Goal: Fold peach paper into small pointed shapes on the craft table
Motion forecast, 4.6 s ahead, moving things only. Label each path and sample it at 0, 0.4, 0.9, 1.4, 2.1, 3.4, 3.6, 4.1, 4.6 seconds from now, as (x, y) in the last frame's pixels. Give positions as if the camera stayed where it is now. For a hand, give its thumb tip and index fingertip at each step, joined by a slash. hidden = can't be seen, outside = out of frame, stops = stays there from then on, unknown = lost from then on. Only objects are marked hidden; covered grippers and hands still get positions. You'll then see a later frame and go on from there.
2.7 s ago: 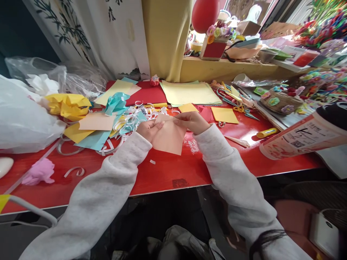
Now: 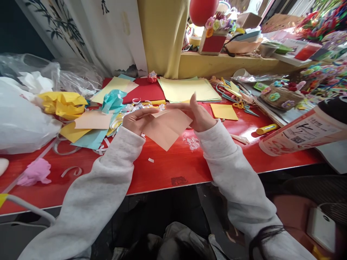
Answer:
peach paper square: (167, 128) (163, 117) (168, 120) (168, 123) (167, 122) (176, 127) (177, 122) (167, 140) (165, 139)
left hand: (156, 114)/(157, 111) (155, 112)/(146, 108) (159, 116)/(161, 112) (162, 119)/(163, 113) (166, 124)/(161, 127) (170, 132)/(161, 136) (161, 122)/(157, 127) (167, 123)/(164, 123) (166, 126)/(163, 126)
right hand: (183, 96)/(167, 109) (173, 121)/(162, 117) (178, 107)/(170, 106) (169, 116)/(172, 111) (170, 113)/(172, 114) (177, 106)/(179, 112) (181, 104)/(183, 110) (163, 119)/(169, 125) (161, 120)/(168, 123)

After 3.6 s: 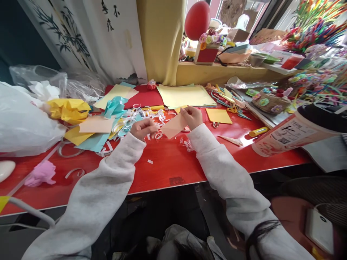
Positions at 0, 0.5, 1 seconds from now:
peach paper square: (175, 126) (166, 142) (164, 142)
right hand: (178, 110)/(180, 115) (162, 123)/(167, 129) (160, 124)/(167, 127)

